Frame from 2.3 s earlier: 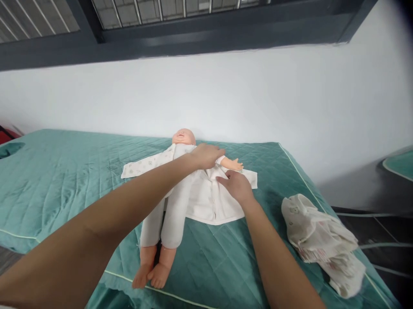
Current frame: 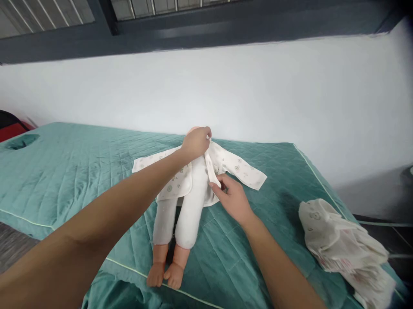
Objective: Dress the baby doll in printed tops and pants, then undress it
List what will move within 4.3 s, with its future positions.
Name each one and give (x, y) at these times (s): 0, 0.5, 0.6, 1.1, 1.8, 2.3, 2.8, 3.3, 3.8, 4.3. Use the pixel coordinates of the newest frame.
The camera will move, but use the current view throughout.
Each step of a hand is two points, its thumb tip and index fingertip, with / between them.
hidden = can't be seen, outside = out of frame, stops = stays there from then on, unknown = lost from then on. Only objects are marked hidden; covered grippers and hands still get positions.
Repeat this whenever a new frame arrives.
white printed baby top: (197, 173) (193, 171) (192, 171) (191, 171) (186, 170) (192, 170) (190, 169) (180, 169) stops
left hand: (204, 139)/(211, 138) (199, 140)/(196, 138) (201, 144)/(197, 139) (188, 145)/(195, 140) (158, 201)/(162, 191) (163, 204)/(166, 198) (162, 200)/(165, 199) (156, 197)/(158, 188) (153, 198)/(158, 188) (155, 199)/(160, 195)
right hand: (212, 183)/(214, 188) (202, 194)/(199, 173) (200, 196)/(194, 175) (199, 195)/(197, 174) (203, 192)/(203, 173) (213, 194)/(219, 191) (218, 199)/(219, 192) (204, 189)/(194, 173) (193, 196)/(183, 187) (198, 197)/(193, 192)

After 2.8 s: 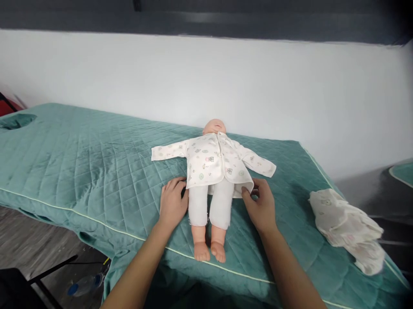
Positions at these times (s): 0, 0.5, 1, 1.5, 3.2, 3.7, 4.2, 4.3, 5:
baby doll: (213, 172) (213, 172) (213, 172) (213, 172) (213, 172) (213, 172) (213, 172) (213, 172) (216, 163)
left hand: (187, 188)/(189, 187) (183, 184)/(185, 176) (180, 185)/(184, 176) (184, 186)/(189, 182) (165, 159)/(156, 148) (160, 159)/(156, 151) (191, 154)/(199, 157) (195, 151)/(202, 153) (200, 145)/(205, 145)
right hand: (244, 187)/(245, 182) (234, 177)/(228, 162) (224, 184)/(215, 175) (232, 185)/(226, 180) (275, 169)/(278, 160) (279, 166)/(281, 159) (244, 160)/(239, 161) (240, 156)/(233, 154) (246, 148)/(236, 146)

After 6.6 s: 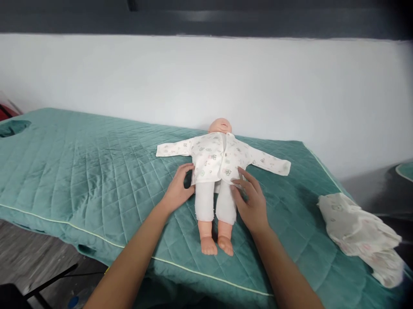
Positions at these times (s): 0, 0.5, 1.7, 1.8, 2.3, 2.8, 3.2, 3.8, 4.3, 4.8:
white printed baby top: (219, 157) (221, 159) (219, 162) (219, 162) (219, 168) stops
white printed baby pants: (360, 234) (360, 234) (360, 234) (360, 234) (355, 233) (350, 232) hidden hidden hidden hidden
left hand: (195, 185)/(196, 168) (194, 184)/(194, 180) (174, 168)/(173, 180) (173, 174)/(176, 184) (181, 196)/(181, 207) (191, 235)/(190, 238) unknown
right hand: (234, 188)/(232, 181) (244, 190)/(242, 190) (270, 196)/(274, 199) (278, 213)/(279, 210) unknown

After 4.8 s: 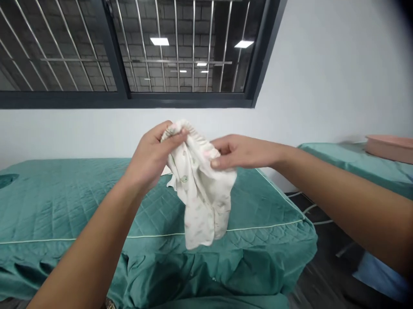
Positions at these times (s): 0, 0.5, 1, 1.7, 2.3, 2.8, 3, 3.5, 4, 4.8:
white printed baby pants: (202, 185) (194, 171) (210, 176) (205, 191) (197, 197) (202, 219) (202, 217) (202, 206) (197, 188) (185, 182)
left hand: (189, 130)/(183, 139) (199, 154)/(196, 157) (215, 173)/(216, 170) (205, 175)/(207, 174) (201, 184)/(202, 185) (203, 203)/(204, 205) (204, 201)/(206, 202) (205, 199)/(208, 193) (197, 176)/(197, 174) (182, 178)/(182, 175)
right hand: (205, 164)/(202, 164) (196, 158)/(194, 164) (212, 139)/(205, 151) (209, 166)/(201, 170) (204, 186)/(199, 185) (206, 204)/(202, 204) (206, 202)/(203, 202) (210, 196)/(209, 194) (206, 179)/(205, 178) (191, 183)/(189, 177)

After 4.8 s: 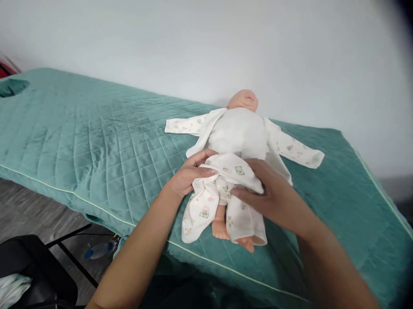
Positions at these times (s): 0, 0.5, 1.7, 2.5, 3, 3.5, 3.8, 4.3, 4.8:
baby doll: (236, 148) (236, 148) (236, 148) (236, 148) (233, 154) (233, 156) (235, 156) (236, 149) (236, 149)
white printed baby pants: (223, 193) (224, 192) (226, 198) (240, 222) (242, 245) (234, 231) (227, 226) (223, 202) (229, 200)
left hand: (217, 172)/(218, 159) (216, 165)/(222, 156) (224, 186)/(223, 176) (231, 191)/(232, 184) (230, 265)/(222, 236) (206, 234)/(201, 235) (196, 202)/(197, 198) (201, 163)/(203, 159) (209, 160)/(211, 154)
right hand: (232, 186)/(231, 169) (234, 164)/(231, 158) (229, 162)/(223, 159) (229, 187)/(225, 182) (227, 206)/(232, 206) (223, 207)/(227, 207) (224, 215)/(226, 205) (230, 187)/(227, 187) (244, 174)/(241, 183)

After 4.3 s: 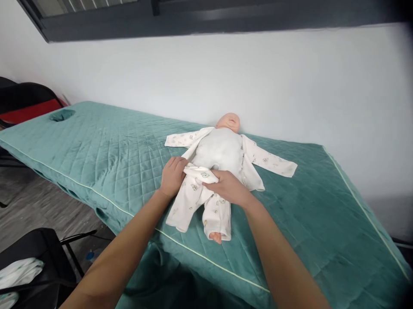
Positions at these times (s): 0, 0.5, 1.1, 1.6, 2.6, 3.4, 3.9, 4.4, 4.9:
white printed baby pants: (201, 197) (205, 195) (206, 198) (209, 194) (210, 194) (207, 188) stops
left hand: (187, 166)/(189, 164) (194, 164)/(197, 160) (192, 171)/(195, 167) (192, 170)/(192, 166) (225, 164)/(219, 162) (205, 141)/(202, 143) (198, 151)/(201, 151) stops
right hand: (204, 182)/(204, 184) (211, 171)/(213, 180) (209, 184)/(210, 177) (244, 163)/(244, 163) (230, 162)/(233, 157) (230, 163)/(234, 163) (240, 158)/(245, 161) (235, 162)/(239, 168) (227, 171)/(235, 178)

